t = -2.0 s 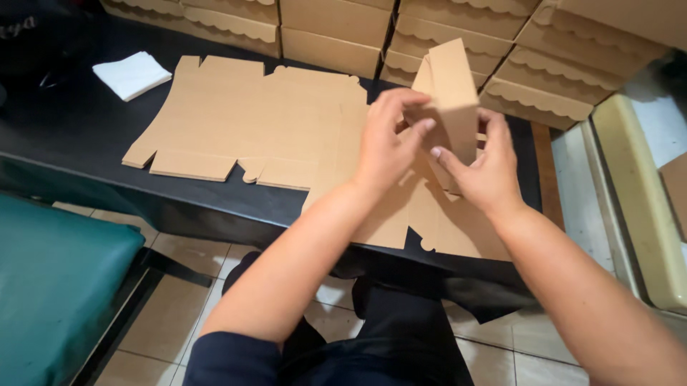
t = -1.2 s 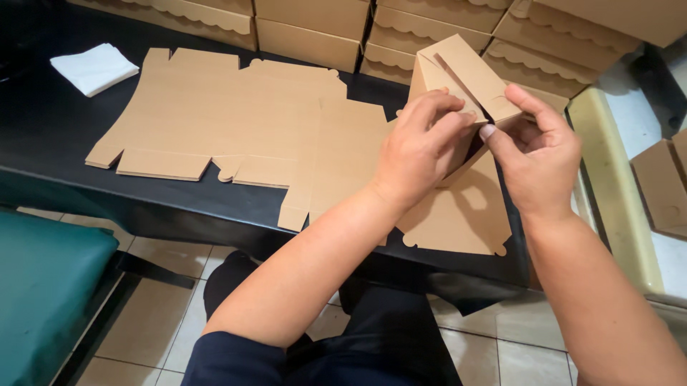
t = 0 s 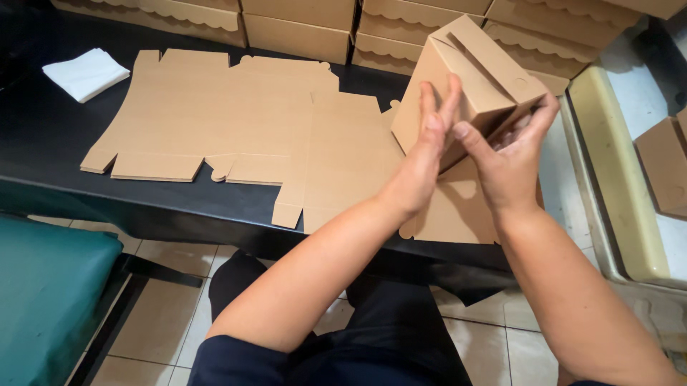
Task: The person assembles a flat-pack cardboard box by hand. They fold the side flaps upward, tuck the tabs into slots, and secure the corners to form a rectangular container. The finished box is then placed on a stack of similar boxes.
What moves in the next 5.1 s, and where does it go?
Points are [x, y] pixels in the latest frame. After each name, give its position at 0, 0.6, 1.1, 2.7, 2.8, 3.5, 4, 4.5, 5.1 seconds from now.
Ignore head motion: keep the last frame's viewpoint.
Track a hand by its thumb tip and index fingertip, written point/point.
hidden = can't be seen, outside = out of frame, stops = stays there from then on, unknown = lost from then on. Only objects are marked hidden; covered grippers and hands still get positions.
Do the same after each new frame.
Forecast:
folded brown cardboard box: [468, 91] [455, 105] [469, 111] hidden hidden outside outside outside outside
left hand: [430, 115]/[451, 77] [448, 123]/[391, 101] [399, 113]/[394, 98] [441, 172]/[437, 152] [452, 178]/[451, 158] [543, 331]/[547, 318] [521, 333]/[526, 317] [509, 320]/[511, 303] [515, 269]/[519, 252]
right hand: [460, 127]/[523, 88] [456, 146]/[488, 105] [543, 117]/[539, 101] outside outside outside outside outside outside

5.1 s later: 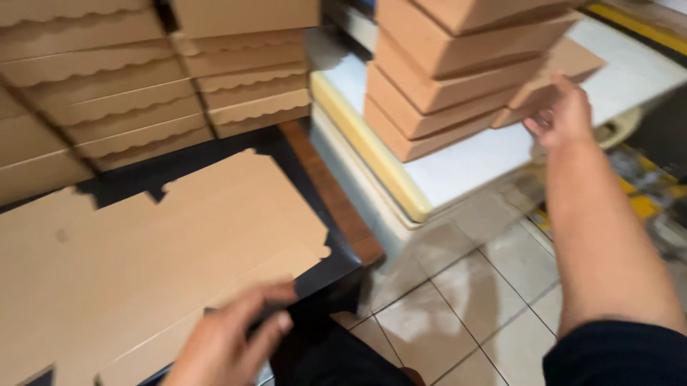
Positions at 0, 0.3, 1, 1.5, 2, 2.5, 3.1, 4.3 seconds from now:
flat cardboard box blank: [177, 268] [177, 268] [246, 243] [196, 253] [179, 258] [173, 240] [172, 223] [180, 236]
stack of flat cardboard blanks: [30, 279] [30, 279] outside outside outside outside stops
left hand: [291, 316]/[292, 293] [287, 255]/[279, 223] [67, 301]/outside outside [89, 344]/[19, 337] [52, 310]/[7, 296] [50, 291]/[19, 275] [81, 297]/[20, 278]
right hand: [563, 73]/[559, 76] [553, 105]/[561, 91] [355, 221]/[368, 174] [304, 222]/[308, 168] [275, 205]/[285, 172] [277, 180]/[280, 161] [259, 182]/[265, 166] [258, 184]/[249, 154]

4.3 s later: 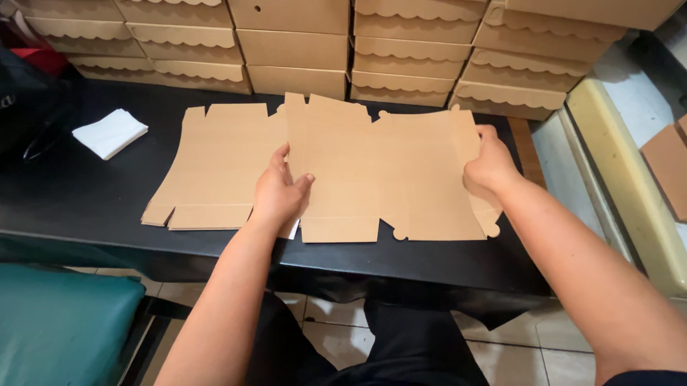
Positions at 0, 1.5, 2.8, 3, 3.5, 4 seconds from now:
flat cardboard box blank: [386, 172] [381, 174] [414, 98] [390, 93] [373, 96] [362, 116]
left hand: [310, 179]/[284, 145] [310, 173]/[296, 151] [325, 110]/[332, 106] [322, 109]/[332, 104] [334, 94]/[358, 95] [357, 115]/[374, 114]
right hand: [467, 160]/[473, 130] [417, 150]/[434, 125] [484, 116]/[478, 91] [459, 114]/[454, 80] [425, 119]/[425, 82] [406, 127]/[402, 95]

